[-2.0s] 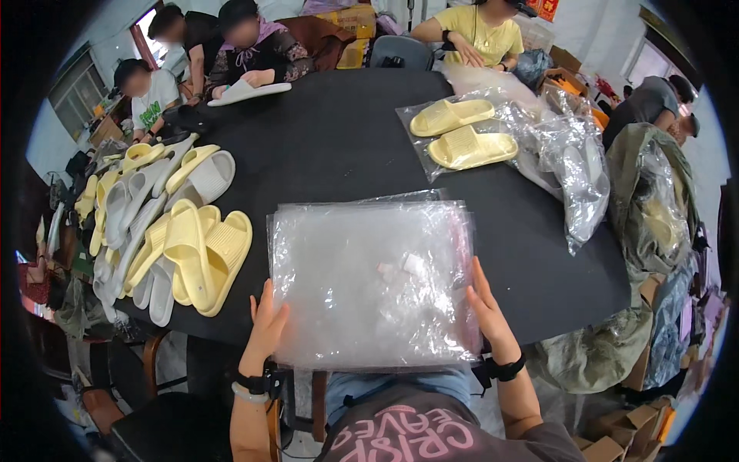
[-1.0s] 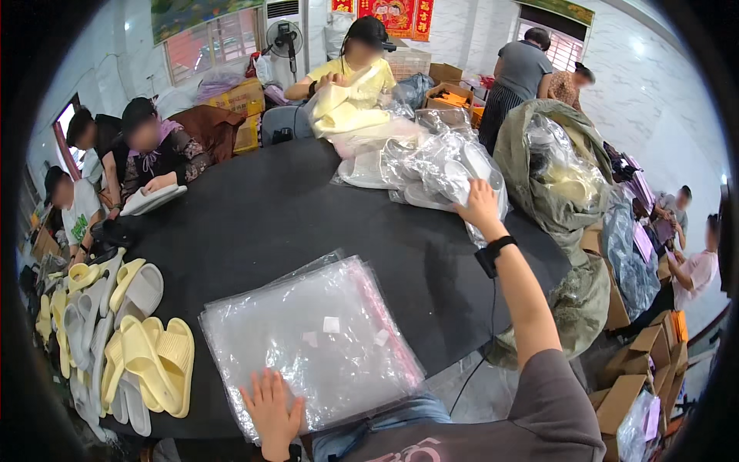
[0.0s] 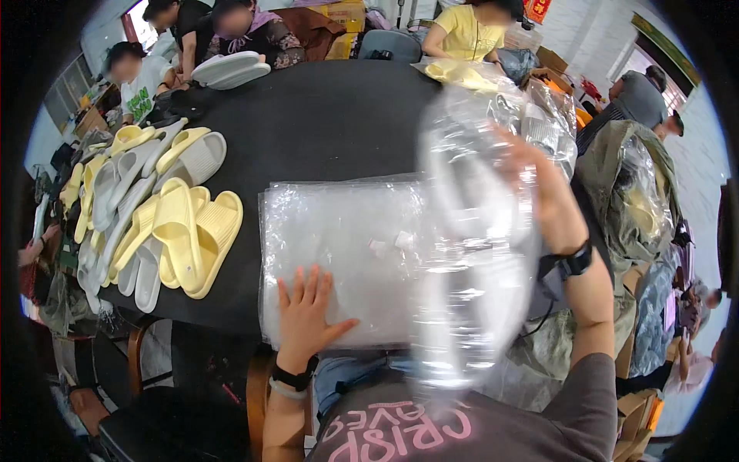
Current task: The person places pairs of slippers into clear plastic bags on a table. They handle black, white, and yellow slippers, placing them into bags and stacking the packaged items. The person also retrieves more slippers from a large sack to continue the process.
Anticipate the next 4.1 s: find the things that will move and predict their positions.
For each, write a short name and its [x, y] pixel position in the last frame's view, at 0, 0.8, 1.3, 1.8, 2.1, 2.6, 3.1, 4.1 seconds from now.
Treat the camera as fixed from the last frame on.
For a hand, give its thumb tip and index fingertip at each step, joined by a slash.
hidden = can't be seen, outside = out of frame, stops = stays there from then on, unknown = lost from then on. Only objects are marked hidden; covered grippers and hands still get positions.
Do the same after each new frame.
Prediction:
pair of gray slippers: [476, 243] [366, 253] [392, 249] [385, 253] [388, 253] [373, 263] [356, 268] [372, 249]
clear plastic bag: [476, 248] [380, 256] [399, 250] [392, 256] [392, 257] [380, 260] [363, 264] [365, 263]
left hand: [353, 319]/[325, 276] [345, 325]/[333, 296] [281, 321]/[271, 301] [277, 316]/[268, 288] [267, 308]/[266, 303] [268, 340]/[272, 331] [299, 294]/[281, 268] [306, 296]/[283, 269]
right hand: [509, 142]/[485, 125] [449, 323]/[454, 291] [446, 322]/[448, 318] [454, 330]/[458, 319] [441, 310]/[445, 306] [477, 318]/[463, 317] [427, 275]/[413, 246] [394, 269]/[381, 260]

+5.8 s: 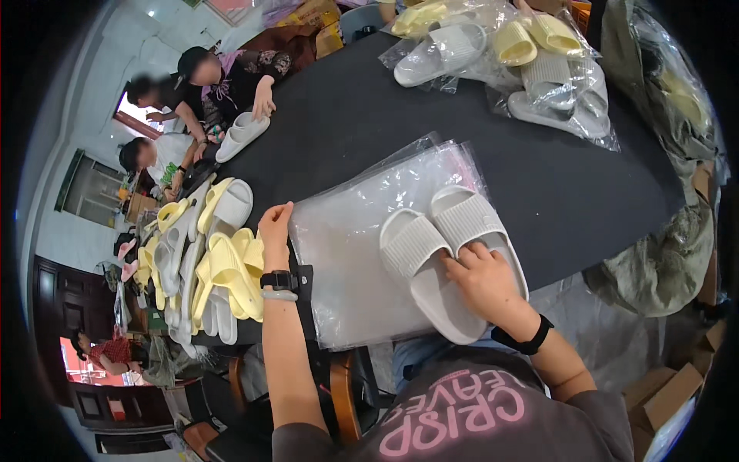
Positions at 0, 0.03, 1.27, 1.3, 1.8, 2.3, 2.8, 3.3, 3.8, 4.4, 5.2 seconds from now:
pair of gray slippers: [453, 256] [453, 256] [400, 244] [399, 244] [404, 243] [245, 258] [172, 213] [180, 207] stops
pair of yellow slippers: [535, 39] [535, 39] [535, 39] [535, 39] [535, 39] [535, 39] [535, 39] [535, 39] [535, 39] [526, 42] [393, 257]
clear plastic bag: [375, 248] [376, 248] [392, 252] [392, 252] [392, 252] [392, 252] [392, 252] [397, 250] [401, 242] [401, 242] hidden
clear plastic bag: [537, 44] [537, 44] [537, 44] [537, 44] [537, 44] [537, 44] [537, 44] [537, 44] [537, 44] [524, 48] [407, 243]
stack of clear plastic bags: [381, 245] [381, 245] [381, 245] [381, 245] [381, 245] [381, 245] [381, 245] [397, 250] stops
left hand: [290, 203]/[289, 206] [292, 203]/[290, 207] [350, 292]/[332, 270] [348, 293]/[330, 271] [422, 259]/[405, 232] [231, 278]/[227, 272] [184, 233]/[164, 222] [323, 303]/[306, 286] [362, 313]/[334, 284] [395, 300]/[368, 274] [404, 304]/[378, 274]
right hand: [455, 279]/[447, 257] [455, 278]/[448, 257] [425, 281]/[407, 251] [434, 285]/[415, 255] [473, 281]/[475, 239] [471, 286]/[473, 244] [469, 284]/[468, 248] [497, 256]/[509, 215] [494, 246]/[498, 205] [556, 57]/[552, 49] [383, 372]/[355, 340]

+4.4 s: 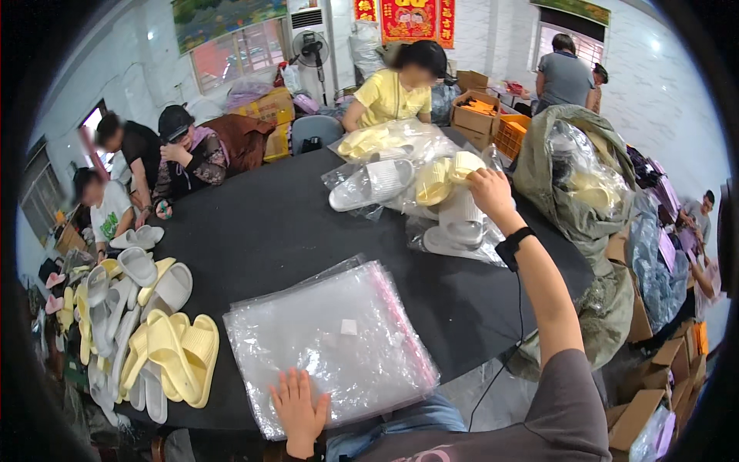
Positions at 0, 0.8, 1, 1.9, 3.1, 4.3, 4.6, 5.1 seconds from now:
pair of yellow slippers: [449, 177] [338, 354] [332, 366] [325, 353] [476, 283] [358, 354] [358, 354] [338, 343]
clear plastic bag: [447, 181] [346, 344] [340, 358] [341, 353] [335, 356] [325, 359] [326, 355] [329, 352]
left hand: [327, 397]/[301, 373] [335, 400]/[310, 374] [331, 402]/[311, 377] [260, 377]/[247, 360] [302, 392]/[277, 372] [259, 425]/[246, 415] [268, 417]/[251, 399] [317, 395]/[295, 373]
right hand: [473, 187]/[471, 180] [331, 450]/[303, 423] [380, 389]/[361, 359] [442, 298]/[407, 318] [495, 292]/[487, 286] [360, 364]/[352, 349] [360, 364]/[352, 350] [340, 356]/[331, 334]

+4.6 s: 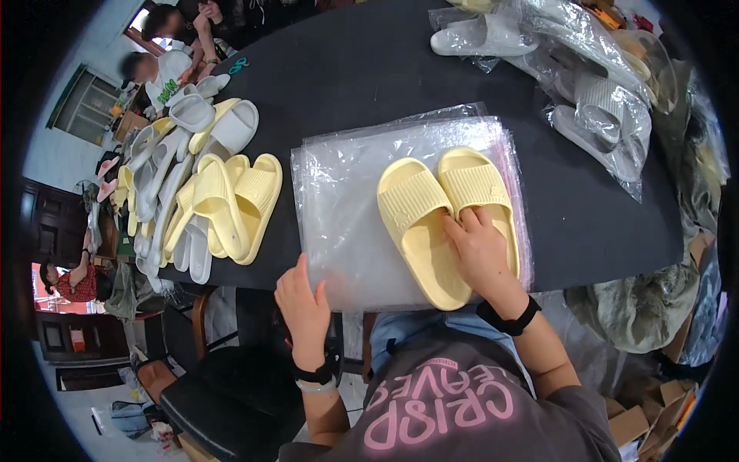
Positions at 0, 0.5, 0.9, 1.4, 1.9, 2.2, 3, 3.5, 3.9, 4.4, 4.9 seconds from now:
pair of yellow slippers: [448, 222] [431, 202] [408, 200] [406, 203] [267, 151] [286, 83] stops
pair of gray slippers: [611, 113] [611, 113] [611, 113] [611, 113] [611, 113] [611, 113] [616, 116] [612, 148] [500, 208] [441, 233] [445, 237]
clear plastic bag: [608, 115] [608, 115] [608, 115] [608, 115] [608, 115] [608, 115] [613, 117] [611, 148] [496, 197] [439, 231] [447, 231]
left hand: [322, 281]/[306, 257] [386, 261]/[366, 230] [362, 258]/[343, 232] [420, 211]/[410, 190] [264, 120]/[263, 117] [271, 97]/[260, 84] [332, 233]/[315, 205] [333, 234]/[317, 208] [335, 233]/[318, 207] [332, 233]/[318, 207] [344, 259]/[332, 233]
right hand: [450, 236]/[446, 215] [435, 221]/[431, 189] [418, 228]/[415, 195] [479, 247]/[488, 210] [472, 253]/[483, 212] [469, 250]/[482, 211] [605, 157]/[616, 130] [599, 91]/[608, 77] [461, 105]/[441, 35] [519, 169]/[520, 147] [552, 206]/[552, 193]

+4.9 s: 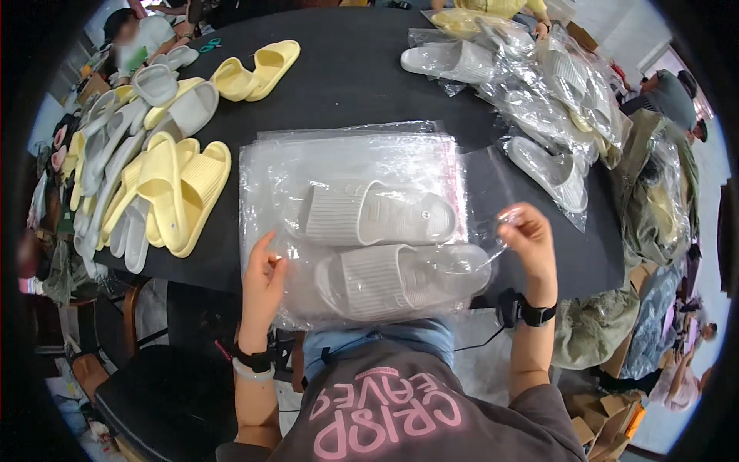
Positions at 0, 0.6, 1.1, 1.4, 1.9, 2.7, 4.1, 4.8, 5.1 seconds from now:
pair of gray slippers: [390, 248] [360, 245] [423, 223] [539, 224] [345, 200] [245, 79] stops
clear plastic bag: [393, 243] [383, 243] [367, 230] [365, 229] [359, 225] [359, 225] [359, 225] [357, 225] [362, 220]
left hand: [283, 262]/[274, 234] [280, 269]/[275, 238] [299, 267]/[277, 237] [307, 272]/[286, 236] [324, 272]/[303, 243] [287, 290]/[276, 250] [258, 143]/[251, 113] [249, 213]/[233, 186] [260, 209]/[245, 183]
right hand: [499, 228]/[501, 216] [416, 273]/[394, 260] [460, 251]/[437, 229] [552, 257]/[547, 232] [364, 203]/[351, 189] [401, 271]/[392, 233] [401, 275]/[401, 240] [487, 264]/[495, 234] [454, 250]/[464, 219]

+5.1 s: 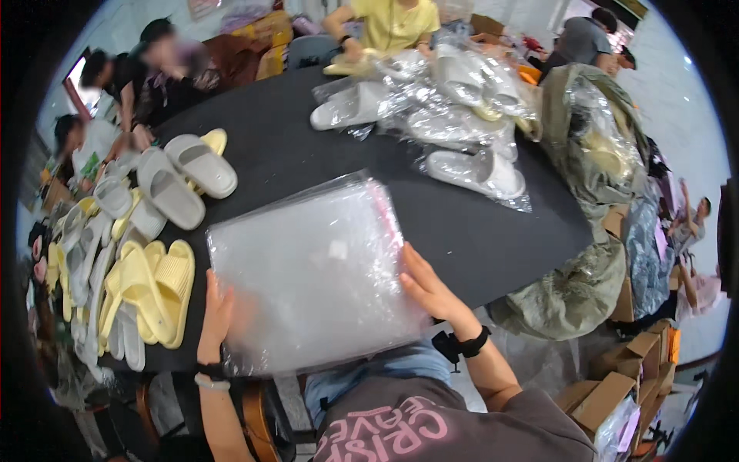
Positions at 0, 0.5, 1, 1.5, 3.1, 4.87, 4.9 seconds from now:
pair of gray slippers: [469, 156] [465, 159] [487, 206] [303, 236] [303, 284] [331, 280] [329, 281]
clear plastic bag: [471, 159] [465, 159] [490, 208] [321, 231] [328, 284] [312, 283] [312, 284]
left hand: [229, 290]/[212, 271] [267, 338]/[256, 309] [288, 343]/[263, 309] [294, 344]/[270, 316] [254, 318]/[242, 297] [296, 332]/[258, 304] [295, 333]/[257, 305]
right hand: [402, 278]/[405, 247] [495, 182]/[488, 176] [506, 201]/[499, 192] [386, 151]/[363, 137] [339, 309]/[320, 303] [341, 303]/[331, 282] [342, 305]/[330, 283]

